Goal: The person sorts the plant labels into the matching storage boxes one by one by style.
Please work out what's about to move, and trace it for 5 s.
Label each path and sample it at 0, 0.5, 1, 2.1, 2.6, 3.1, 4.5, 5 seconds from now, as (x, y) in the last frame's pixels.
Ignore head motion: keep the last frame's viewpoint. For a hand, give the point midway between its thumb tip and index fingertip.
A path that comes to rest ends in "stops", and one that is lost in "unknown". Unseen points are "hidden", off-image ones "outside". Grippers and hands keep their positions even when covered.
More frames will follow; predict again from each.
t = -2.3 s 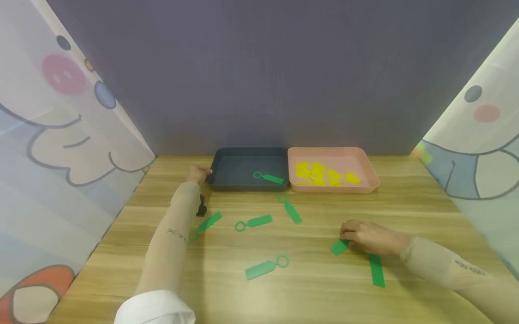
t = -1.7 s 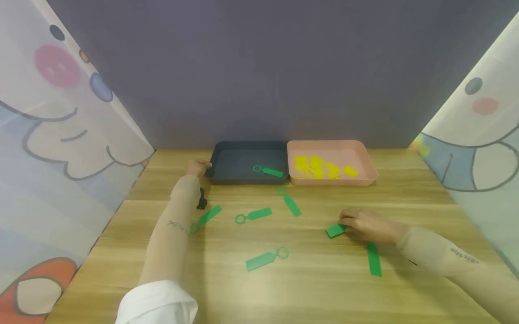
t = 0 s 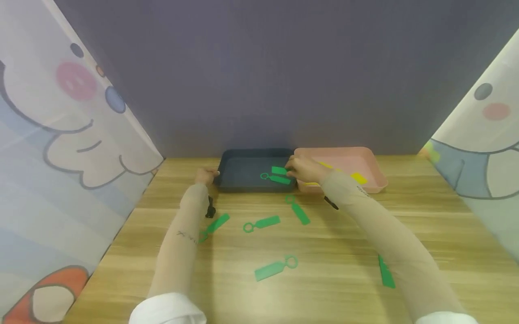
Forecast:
green ring-top plant label: hidden (272, 171) (266, 177) (266, 184) stops

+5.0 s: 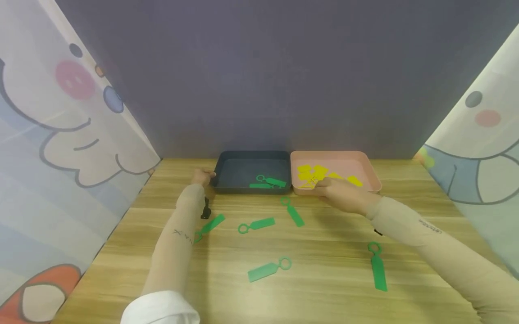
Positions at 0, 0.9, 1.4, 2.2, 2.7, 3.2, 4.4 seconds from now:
green ring-top plant label: (378, 266) (378, 266) (378, 266) (380, 272) (378, 268) (361, 238) (308, 187)
right hand: (317, 200) (376, 255) (384, 273) (385, 276) (382, 268) (368, 244) (313, 195)

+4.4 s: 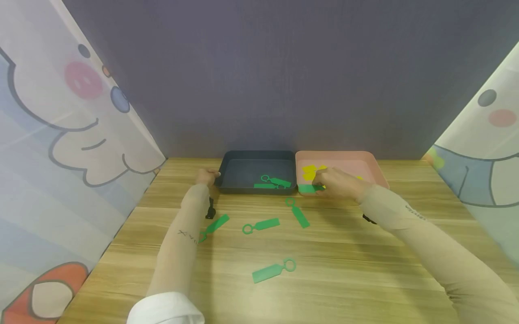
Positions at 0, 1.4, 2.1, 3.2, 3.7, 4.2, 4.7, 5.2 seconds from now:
green ring-top plant label: (312, 188) (273, 172) (277, 175) (277, 175) stops
right hand: (318, 196) (275, 175) (279, 175) (276, 176) (277, 170) (285, 170) (298, 183) (304, 198)

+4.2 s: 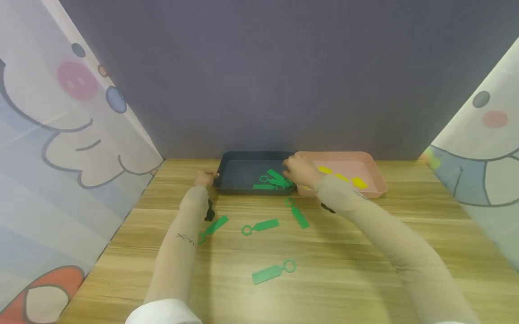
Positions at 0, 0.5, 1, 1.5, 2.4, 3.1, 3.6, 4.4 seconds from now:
right hand: (284, 171) (297, 184) (303, 199) (302, 217) (300, 224) (298, 220) stops

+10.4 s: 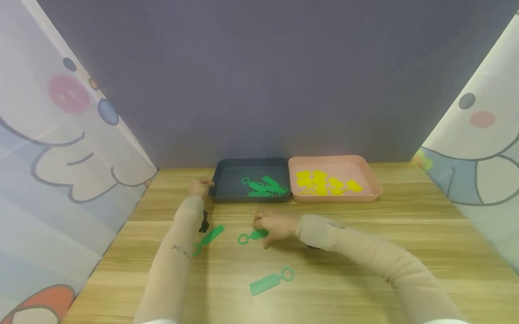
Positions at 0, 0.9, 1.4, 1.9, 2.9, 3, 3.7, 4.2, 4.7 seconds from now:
green ring-top plant label: (256, 235) (257, 239) (258, 241) (259, 242) (253, 215) (254, 206) (249, 185) (247, 187) (245, 192)
right hand: (257, 243) (258, 247) (260, 247) (261, 249) (256, 219) (256, 212) (248, 187) (247, 191) (244, 196)

